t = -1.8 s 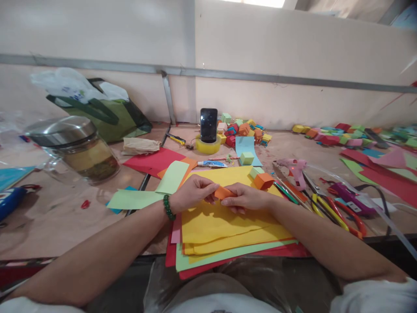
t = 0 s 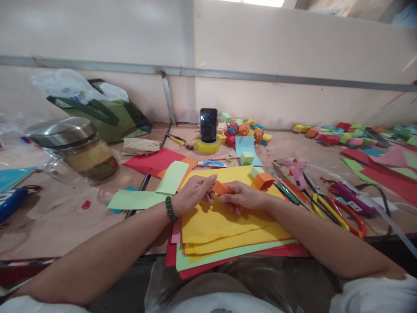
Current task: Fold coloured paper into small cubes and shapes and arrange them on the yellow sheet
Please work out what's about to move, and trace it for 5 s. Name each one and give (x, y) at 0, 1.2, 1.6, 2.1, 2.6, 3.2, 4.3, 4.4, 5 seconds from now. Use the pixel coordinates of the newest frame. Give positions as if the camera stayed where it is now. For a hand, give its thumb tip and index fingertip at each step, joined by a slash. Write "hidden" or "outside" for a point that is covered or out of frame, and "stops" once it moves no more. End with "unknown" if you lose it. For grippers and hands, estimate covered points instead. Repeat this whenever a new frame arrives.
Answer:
left hand: (220, 175)/(215, 195) (224, 185)/(215, 192) (222, 181)/(211, 188) (216, 177)/(207, 183) (217, 178)/(208, 182) (221, 189)/(214, 198) (222, 193)/(215, 202) (222, 193)/(213, 203) (219, 182)/(202, 191)
right hand: (216, 200)/(220, 201) (220, 194)/(224, 202) (223, 191)/(228, 201) (225, 183)/(231, 196) (225, 185)/(233, 190) (224, 194)/(231, 196) (221, 187)/(224, 192) (221, 190)/(224, 193) (236, 171)/(235, 172)

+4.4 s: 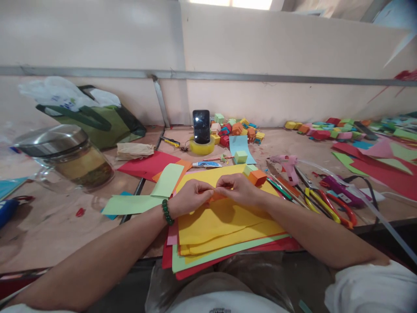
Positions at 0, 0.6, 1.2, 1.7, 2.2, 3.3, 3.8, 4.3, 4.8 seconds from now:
small orange folding paper: (216, 195) (211, 184) (219, 184) (213, 182) (210, 187) (209, 197) stops
left hand: (216, 193)/(208, 204) (212, 183)/(196, 192) (206, 185)/(203, 193) (219, 189)/(218, 179) (210, 176)/(213, 188) (218, 188)/(208, 198) (218, 189)/(208, 198) (218, 191)/(207, 198) (217, 192)/(204, 198)
right hand: (215, 190)/(219, 193) (228, 171)/(228, 172) (230, 171)/(233, 175) (217, 184)/(216, 174) (219, 182)/(217, 169) (217, 187)/(217, 172) (216, 183)/(217, 170) (217, 184)/(216, 169) (219, 185)/(215, 173)

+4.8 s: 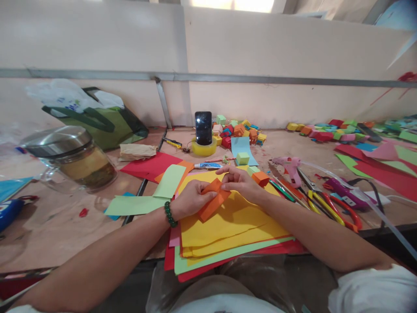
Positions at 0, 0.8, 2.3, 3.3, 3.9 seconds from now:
small orange folding paper: (214, 199) (212, 197) (213, 178) (208, 202) (207, 197)
left hand: (219, 194)/(206, 200) (217, 191)/(211, 200) (213, 183)/(213, 177) (218, 195)/(216, 208) (220, 194)/(212, 204)
right hand: (221, 187)/(217, 174) (216, 191)/(218, 178) (225, 178)/(229, 175) (224, 192)/(218, 198) (216, 189)/(218, 180)

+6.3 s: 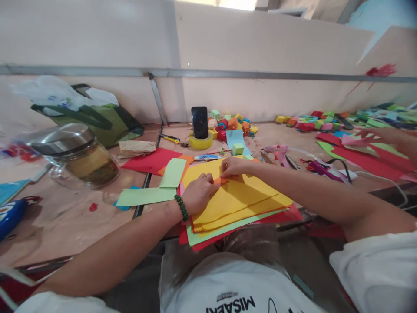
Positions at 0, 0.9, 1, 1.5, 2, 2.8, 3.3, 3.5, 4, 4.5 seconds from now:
small orange folding paper: (218, 182) (208, 187) (209, 187) (213, 185) (211, 186) (216, 180) (210, 181) stops
left hand: (214, 189)/(216, 192) (207, 199)/(208, 199) (206, 198)/(209, 198) (207, 198)/(210, 196) (205, 199)/(208, 197) (212, 188)/(206, 191) (200, 180)/(201, 168) (209, 189)/(212, 189) (211, 197)/(216, 197) (206, 203)/(216, 198)
right hand: (221, 177)/(224, 175) (202, 187)/(210, 185) (202, 185)/(209, 184) (221, 177)/(224, 177) (206, 183)/(210, 181) (222, 180)/(224, 176) (221, 177)/(220, 173) (224, 177)/(220, 178) (223, 180)/(223, 177) (216, 182)/(220, 170)

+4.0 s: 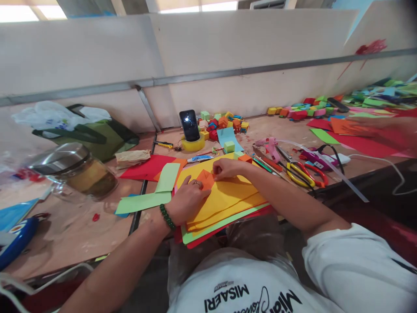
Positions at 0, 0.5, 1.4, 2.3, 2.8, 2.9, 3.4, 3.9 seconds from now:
left hand: (203, 198)/(209, 197) (199, 203)/(209, 198) (194, 206)/(205, 206) (201, 184)/(200, 172) (193, 179)/(196, 161) (192, 178)/(194, 159) (190, 180)/(197, 178) (198, 181)/(201, 179)
right hand: (216, 180)/(216, 176) (208, 182)/(213, 170) (215, 179)/(211, 164) (210, 191)/(203, 182) (218, 177)/(213, 184) (218, 177)/(212, 185) (216, 178)/(210, 183) (208, 180)/(205, 177)

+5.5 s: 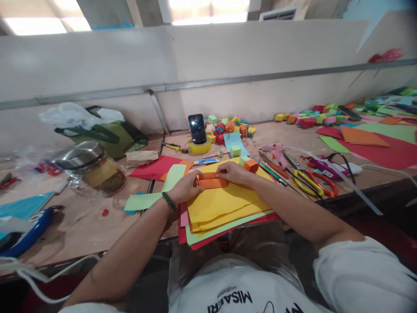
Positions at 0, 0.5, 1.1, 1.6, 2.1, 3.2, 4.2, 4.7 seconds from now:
small orange folding paper: (212, 180) (209, 172) (206, 170) (210, 174) (199, 169) (206, 163) stops
left hand: (202, 189)/(203, 181) (193, 173)/(196, 169) (206, 173)/(205, 173) (210, 173)/(209, 173) (201, 169)/(200, 169) (206, 170)/(205, 173) (206, 167)/(204, 168) (206, 168)/(204, 167)
right hand: (215, 175)/(217, 177) (215, 178)/(212, 175) (215, 168)/(219, 175) (209, 172)/(209, 165) (216, 175)/(206, 163) (212, 167)/(215, 169) (210, 166)/(213, 160) (211, 168)/(209, 167)

